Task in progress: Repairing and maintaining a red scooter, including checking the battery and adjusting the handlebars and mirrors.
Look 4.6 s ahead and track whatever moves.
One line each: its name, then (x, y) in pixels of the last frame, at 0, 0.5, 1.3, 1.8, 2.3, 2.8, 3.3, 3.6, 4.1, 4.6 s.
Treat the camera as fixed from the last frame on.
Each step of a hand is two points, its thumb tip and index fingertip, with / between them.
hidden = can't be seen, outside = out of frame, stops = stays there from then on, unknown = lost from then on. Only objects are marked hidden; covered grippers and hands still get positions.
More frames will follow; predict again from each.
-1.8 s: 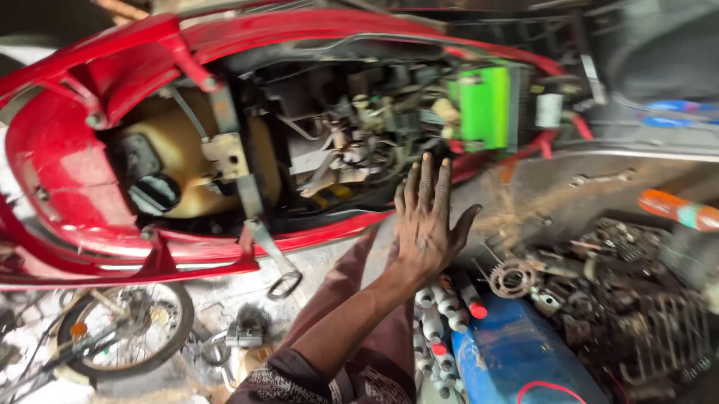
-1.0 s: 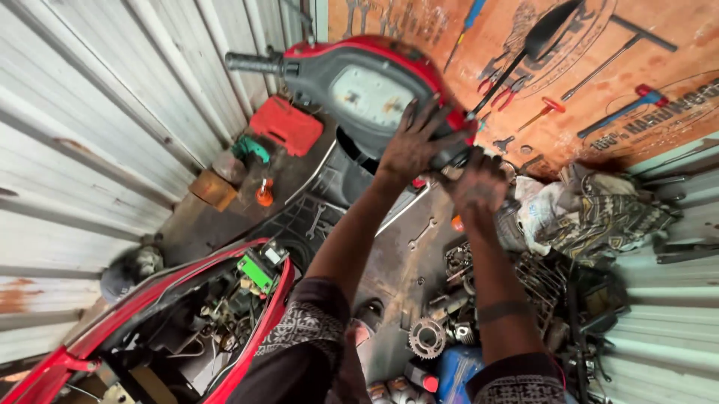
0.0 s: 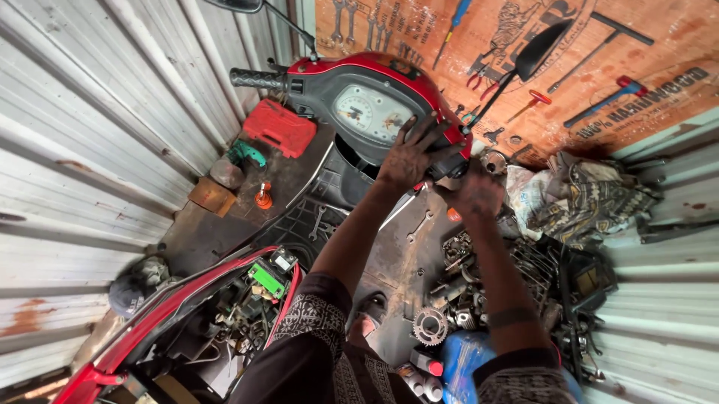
left hand: (435, 177)/(464, 142) (436, 183)/(461, 140) (438, 180)/(463, 137) (439, 177)/(462, 137) (441, 173)/(462, 134) (441, 176)/(462, 136) (444, 175)/(468, 136) (442, 162)/(471, 134) stops
right hand: (433, 186)/(471, 164) (459, 186)/(488, 185) (464, 195)/(482, 157) (471, 186)/(486, 173) (465, 190)/(489, 185) (467, 187)/(491, 185) (473, 198)/(480, 181) (475, 193)/(484, 180) (476, 186)/(494, 185) (473, 187)/(492, 186)

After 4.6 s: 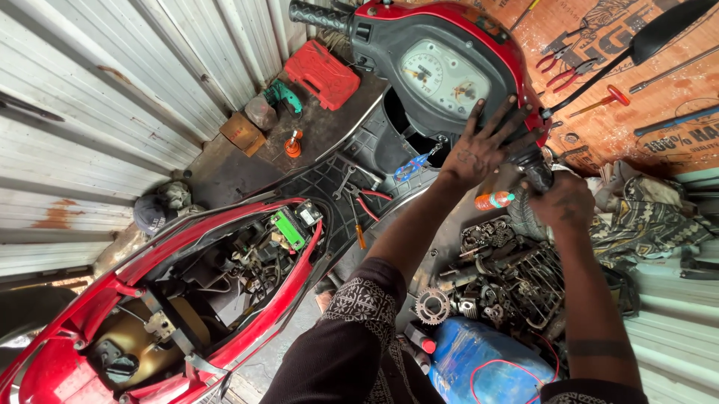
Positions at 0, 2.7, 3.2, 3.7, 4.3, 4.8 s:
red scooter handlebar with speedometer: (443, 76) hidden hidden hidden (415, 41) (395, 68)
left hand: (503, 150)/(541, 132) (323, 394)/(294, 398) outside (353, 376)/(337, 379) (351, 162)/(335, 143) (314, 86)/(292, 20)

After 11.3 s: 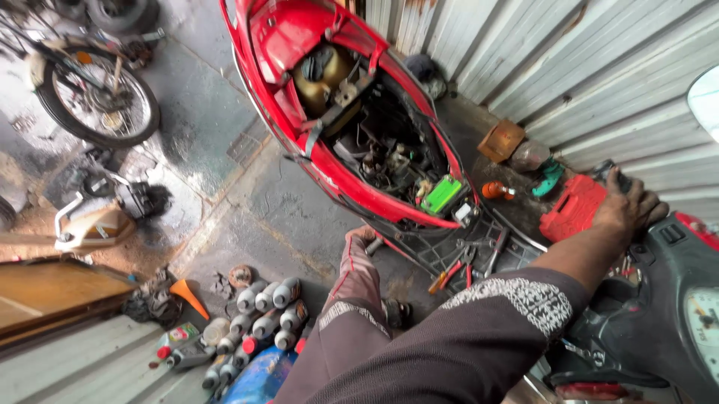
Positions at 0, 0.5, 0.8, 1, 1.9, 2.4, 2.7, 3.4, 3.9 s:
red scooter handlebar with speedometer: (702, 325) (702, 356) (692, 381) (711, 396) outside outside outside outside outside
left hand: (629, 231)/(661, 209) (617, 254)/(656, 220) (606, 268)/(648, 244) (619, 287)/(675, 250) (607, 306)/(660, 265) (606, 305)/(660, 265) (604, 303)/(659, 267) (605, 296)/(656, 263) (605, 283)/(652, 267)

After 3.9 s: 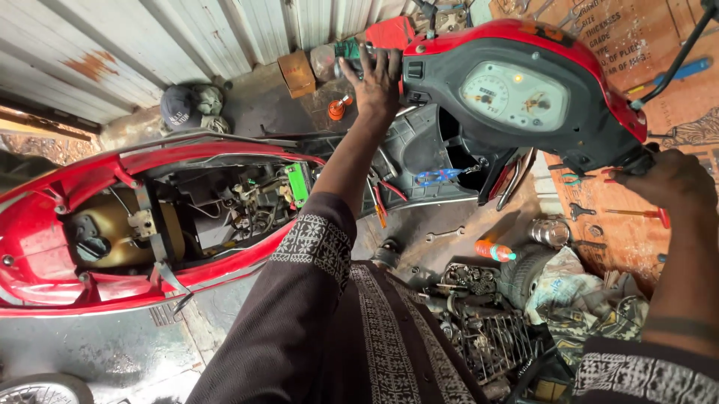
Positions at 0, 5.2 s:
left hand: (393, 91)/(392, 46) (366, 67)/(359, 33)

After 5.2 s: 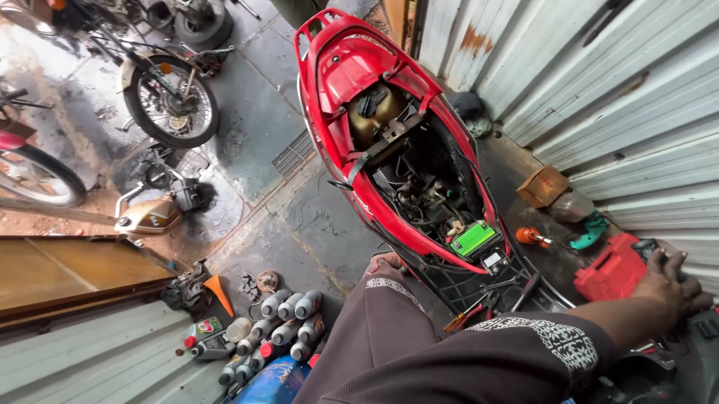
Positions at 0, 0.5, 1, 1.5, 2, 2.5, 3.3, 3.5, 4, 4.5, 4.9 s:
left hand: (671, 319)/(707, 306) (678, 330)/(709, 306) (625, 350)/(676, 333) (617, 350)/(699, 348) (617, 329)/(636, 321) (627, 338)/(654, 332) (633, 339)/(662, 338) (622, 337)/(665, 336) outside outside outside

